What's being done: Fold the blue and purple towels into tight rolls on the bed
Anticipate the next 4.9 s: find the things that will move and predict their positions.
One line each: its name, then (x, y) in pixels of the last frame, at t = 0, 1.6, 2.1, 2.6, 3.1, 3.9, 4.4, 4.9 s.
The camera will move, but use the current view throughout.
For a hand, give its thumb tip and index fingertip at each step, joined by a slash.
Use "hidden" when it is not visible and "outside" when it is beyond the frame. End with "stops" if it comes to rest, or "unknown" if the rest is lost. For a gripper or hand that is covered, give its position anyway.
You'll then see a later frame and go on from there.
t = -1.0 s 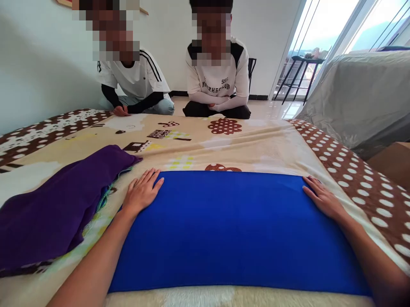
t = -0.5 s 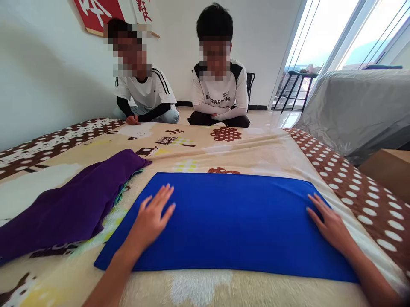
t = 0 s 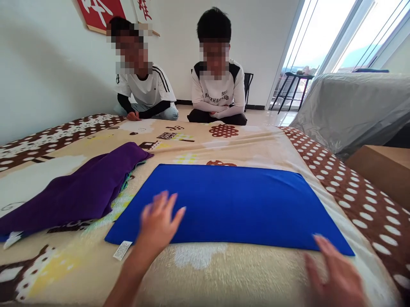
blue towel: (229, 201) (243, 165) (250, 113) (230, 204) stops
left hand: (184, 209)/(179, 197) (148, 76)/(145, 66) (148, 83)/(147, 78) (177, 248)/(177, 238) (172, 251)/(174, 239) (224, 241)/(228, 217) (225, 231)/(235, 211) (227, 210)/(234, 197)
right hand: (293, 255)/(296, 233) outside/(387, 89) (366, 95)/(352, 78) (287, 247)/(283, 236) (298, 259)/(299, 245) (236, 243)/(233, 218) (234, 230)/(227, 211) (231, 211)/(227, 196)

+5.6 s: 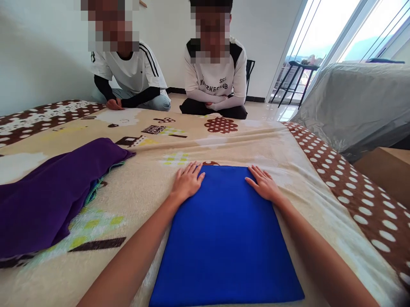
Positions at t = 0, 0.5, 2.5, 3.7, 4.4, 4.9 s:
blue towel: (225, 223) (225, 223) (227, 230) (226, 233) (226, 225) (226, 225)
left hand: (205, 175)/(205, 165) (226, 219)/(232, 200) unknown
right hand: (244, 179)/(246, 168) (233, 226)/(226, 206) (310, 295)/(300, 284) (296, 290)/(291, 283) (279, 297)/(258, 268) (248, 291)/(240, 261)

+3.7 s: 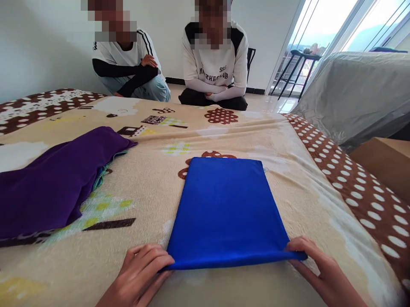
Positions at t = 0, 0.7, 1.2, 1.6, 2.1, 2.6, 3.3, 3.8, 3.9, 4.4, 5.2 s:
blue towel: (229, 211) (228, 206) (228, 206) (228, 206) (228, 216) (228, 221) (228, 218) (229, 219) (229, 219) (229, 208) (229, 207)
left hand: (167, 267)/(176, 261) (181, 267)/(193, 249) (216, 264)/(222, 236) (170, 275)/(181, 248) (153, 269)/(173, 257) (171, 268)/(179, 255) (221, 269)/(235, 242) (167, 275)/(186, 254) (162, 274)/(182, 256) (187, 235)/(197, 222) (197, 244)/(209, 219)
right hand: (290, 257)/(286, 253) (275, 264)/(257, 241) (249, 260)/(241, 235) (293, 271)/(287, 244) (295, 264)/(282, 251) (278, 263)/(274, 245) (240, 270)/(232, 244) (289, 270)/(282, 245) (289, 267)/(281, 246) (269, 231)/(264, 220) (263, 246)/(259, 218)

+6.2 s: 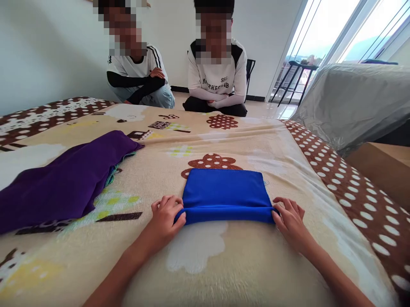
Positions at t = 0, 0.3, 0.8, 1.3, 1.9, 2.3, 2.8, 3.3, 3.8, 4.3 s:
blue towel: (227, 196) (226, 194) (225, 196) (226, 197) (225, 194) (222, 213) (222, 213) (224, 213) (223, 197) (223, 195)
left hand: (183, 213)/(183, 215) (219, 214)/(227, 199) (187, 220)/(195, 202) (194, 222)/(202, 202) (178, 215)/(193, 206) (173, 226)/(185, 214) (192, 235)/(198, 212) (174, 227)/(185, 210) (211, 200)/(217, 186) (199, 204)/(201, 188)
right hand: (274, 211)/(273, 210) (232, 220)/(227, 202) (269, 223)/(265, 204) (262, 220)/(255, 199) (270, 216)/(261, 202) (270, 225)/(262, 216) (255, 234)/(249, 213) (269, 226)/(262, 212) (235, 201)/(231, 187) (249, 202)/(245, 186)

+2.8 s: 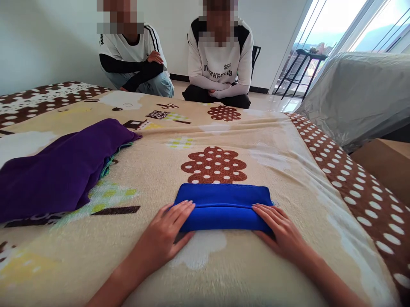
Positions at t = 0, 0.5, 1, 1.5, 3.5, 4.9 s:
blue towel: (224, 207) (225, 207) (224, 191) (224, 189) hidden (324, 167)
left hand: (193, 230)/(198, 206) (174, 221)/(185, 204) (213, 194)/(218, 180) (200, 198)/(201, 182) (241, 271)/(252, 243) (84, 187)/(78, 189)
right hand: (257, 230)/(252, 208) (272, 222)/(265, 207) (238, 195)/(234, 182) (252, 197)/(248, 181) unknown

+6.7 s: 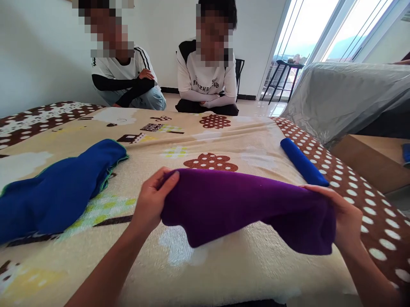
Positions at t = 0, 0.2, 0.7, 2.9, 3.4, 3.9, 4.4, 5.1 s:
purple towel: (247, 205) (241, 213) (242, 224) (217, 229) (213, 227) (212, 220) (215, 219) (210, 210)
left hand: (182, 175)/(179, 182) (203, 195)/(203, 197) (255, 258)/(251, 255) (138, 186)/(139, 174) (156, 183)/(153, 183) (148, 167)/(142, 163) (135, 160)/(128, 161) (142, 153)/(134, 155)
right hand: (303, 201)/(300, 188) (285, 212)/(263, 203) (253, 247)/(259, 258) (281, 180)/(276, 177) (269, 176)/(269, 173) (278, 171)/(277, 169) (283, 165)/(284, 163) (274, 156)/(279, 157)

